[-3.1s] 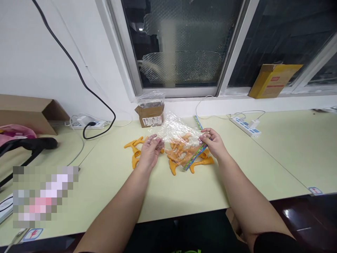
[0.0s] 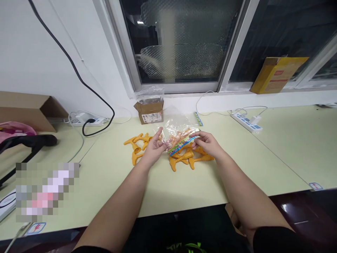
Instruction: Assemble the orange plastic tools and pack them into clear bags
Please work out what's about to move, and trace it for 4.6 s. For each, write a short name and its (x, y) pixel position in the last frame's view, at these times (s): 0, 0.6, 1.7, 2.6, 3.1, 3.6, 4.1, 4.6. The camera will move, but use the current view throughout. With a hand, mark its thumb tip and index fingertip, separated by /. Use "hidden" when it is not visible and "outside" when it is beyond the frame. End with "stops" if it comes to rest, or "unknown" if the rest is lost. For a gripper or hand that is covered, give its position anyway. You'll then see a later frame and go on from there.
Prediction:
clear plastic bag with colorful header: (179, 135) (179, 140) (184, 126) (182, 120) (181, 120) (185, 120) stops
right hand: (193, 140)/(191, 137) (196, 136)/(203, 134) (212, 125)/(205, 122) (196, 123)/(196, 120) (192, 126)/(190, 125) (200, 122)/(199, 120) (210, 154)/(211, 143) (195, 176)/(192, 159)

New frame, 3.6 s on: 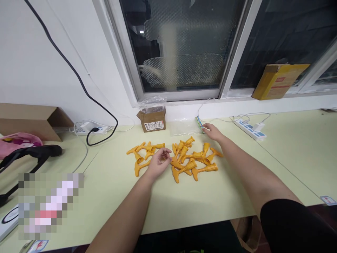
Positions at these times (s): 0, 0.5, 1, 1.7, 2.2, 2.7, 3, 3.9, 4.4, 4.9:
orange T-handle corkscrew: hidden hidden hidden hidden hidden (181, 152) (180, 152) (159, 155) (155, 153) (151, 151)
orange T-handle corkscrew: hidden hidden hidden hidden hidden (203, 168) (195, 171) (187, 187) stops
left hand: (173, 158)/(171, 153) (179, 162)/(181, 160) (157, 162)/(157, 151) (160, 155)/(157, 144) (182, 156)/(178, 147) (194, 155)/(190, 148) (176, 155)/(176, 150) (153, 151)/(154, 150) (150, 149)/(151, 148) (145, 145)/(144, 145)
right hand: (203, 129)/(202, 127) (214, 165)/(215, 152) (200, 187)/(197, 169) (182, 176)/(182, 160) (206, 165)/(206, 154) (210, 167)/(207, 158) (202, 172)/(197, 170) (226, 150)/(228, 141) (209, 156)/(209, 146) (191, 163)/(193, 150)

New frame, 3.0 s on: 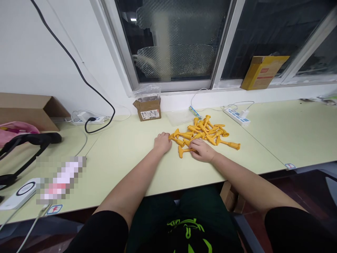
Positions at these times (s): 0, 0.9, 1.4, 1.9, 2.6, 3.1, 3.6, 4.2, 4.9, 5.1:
orange T-handle corkscrew: (173, 136) (154, 139) (151, 137) (146, 134) (164, 133) (166, 135) (164, 131) (128, 128) (124, 133) (124, 134)
orange T-handle corkscrew: (186, 150) (179, 163) stops
orange corkscrew sleeve: hidden hidden hidden hidden (176, 136) (176, 134) (179, 138) (191, 128) (219, 127) (219, 126)
left hand: (170, 139)/(170, 136) (149, 137)/(150, 136) (146, 135)/(147, 134) (141, 131)/(140, 131) (166, 135)/(165, 134) (163, 137)/(165, 138) (167, 136)/(162, 138) (132, 132)/(127, 131) (128, 137)/(126, 132) (144, 137)/(148, 130)
right hand: (192, 152)/(188, 151) (214, 134)/(216, 127) (200, 139)/(200, 131) (183, 145)/(185, 135) (175, 137)/(174, 138) (179, 137)/(176, 138) (178, 141)/(175, 138) (190, 131)/(194, 129) (215, 130)/(220, 126) (215, 129)/(223, 124)

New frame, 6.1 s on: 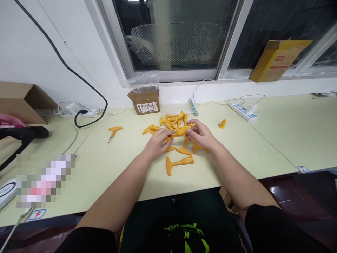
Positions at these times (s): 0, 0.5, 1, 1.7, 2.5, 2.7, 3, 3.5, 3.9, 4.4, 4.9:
orange T-handle corkscrew: (172, 136) (169, 137) (167, 136) (125, 130) stops
orange T-handle corkscrew: (197, 147) (197, 147) (197, 147) (197, 147) (198, 147) (199, 146) (204, 135) (177, 138) (156, 133) (128, 133) (132, 132)
orange corkscrew sleeve: (182, 131) (187, 134) (187, 135) (220, 122) (218, 128) stops
orange corkscrew sleeve: (212, 150) (212, 150) (212, 150) (212, 150) (213, 151) (214, 150) (213, 145) (191, 148) (194, 132) (213, 127) hidden
left hand: (172, 140)/(177, 133) (169, 133)/(166, 131) (165, 133)/(164, 137) (125, 128)/(122, 127) (125, 134)/(118, 129) (126, 135)/(121, 131) (140, 128)/(138, 125) (179, 142)/(175, 130) (157, 129)/(154, 127) (129, 131)/(126, 132) (136, 136)/(130, 131)
right hand: (186, 132)/(185, 127) (184, 138)/(183, 136) (185, 137)/(184, 135) (216, 125)/(217, 120) (201, 146)/(205, 139) (204, 150)/(206, 146) (204, 140)/(205, 141) (183, 140)/(181, 142) (190, 134)/(189, 130) (209, 129)/(211, 126) (194, 131)/(194, 129)

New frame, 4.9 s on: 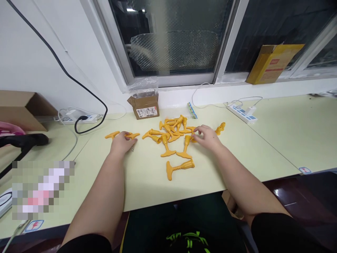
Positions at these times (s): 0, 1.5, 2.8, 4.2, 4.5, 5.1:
orange T-handle corkscrew: (112, 136) (112, 136) (112, 136) (107, 138) (103, 138) (103, 139)
orange T-handle corkscrew: (123, 136) (123, 136) (123, 136) (117, 135) stops
orange T-handle corkscrew: (132, 136) hidden hidden hidden hidden (123, 135)
orange T-handle corkscrew: (192, 130) (142, 132) (137, 137) (136, 136) (132, 136) (132, 137)
orange T-handle corkscrew: (184, 154) (184, 154) (184, 151) (183, 147) (182, 141) (170, 136)
orange corkscrew sleeve: (194, 138) (198, 131) (208, 135) stops
orange corkscrew sleeve: (187, 141) (187, 141) (189, 144) (190, 141) (194, 138) (186, 138)
left hand: (136, 141)/(130, 136) (150, 132)/(146, 135) (139, 140)/(138, 136) (138, 139)/(135, 131) (134, 138)/(130, 130) (170, 133)/(167, 137)
right hand: (194, 134)/(194, 132) (197, 135)/(198, 131) (193, 145)/(185, 144) (192, 143)/(187, 141) (191, 141)/(190, 137) (182, 140)/(183, 138)

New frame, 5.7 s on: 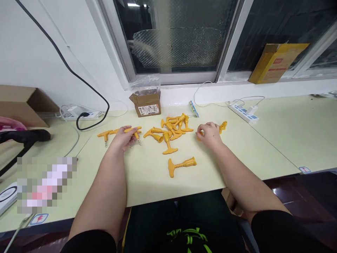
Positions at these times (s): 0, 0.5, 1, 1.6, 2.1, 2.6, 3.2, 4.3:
orange T-handle corkscrew: (134, 132) (139, 135) (140, 134) (142, 133) (143, 135) (143, 135) hidden hidden
orange T-handle corkscrew: (149, 134) (149, 134) (153, 132) (166, 126) (165, 136) (165, 132) (156, 133) (155, 134)
orange T-handle corkscrew: (157, 130) (157, 130) (159, 130) (168, 128) hidden hidden hidden hidden
orange corkscrew sleeve: (158, 138) (158, 138) (167, 135) (178, 130) (179, 134) (180, 138) (185, 132) (199, 132)
left hand: (139, 128)/(132, 127) (145, 140)/(137, 133) (145, 140)/(142, 135) (149, 133)/(147, 128) (167, 131)/(165, 135) (168, 135)/(163, 131) (159, 130)/(156, 133) (156, 138)/(157, 137)
right hand: (197, 133)/(198, 133) (176, 145)/(170, 139) (161, 140)/(160, 140) (178, 132)/(175, 128) (183, 140)/(184, 138) (178, 141)/(181, 138) (186, 135)/(181, 130) (190, 165)/(188, 157)

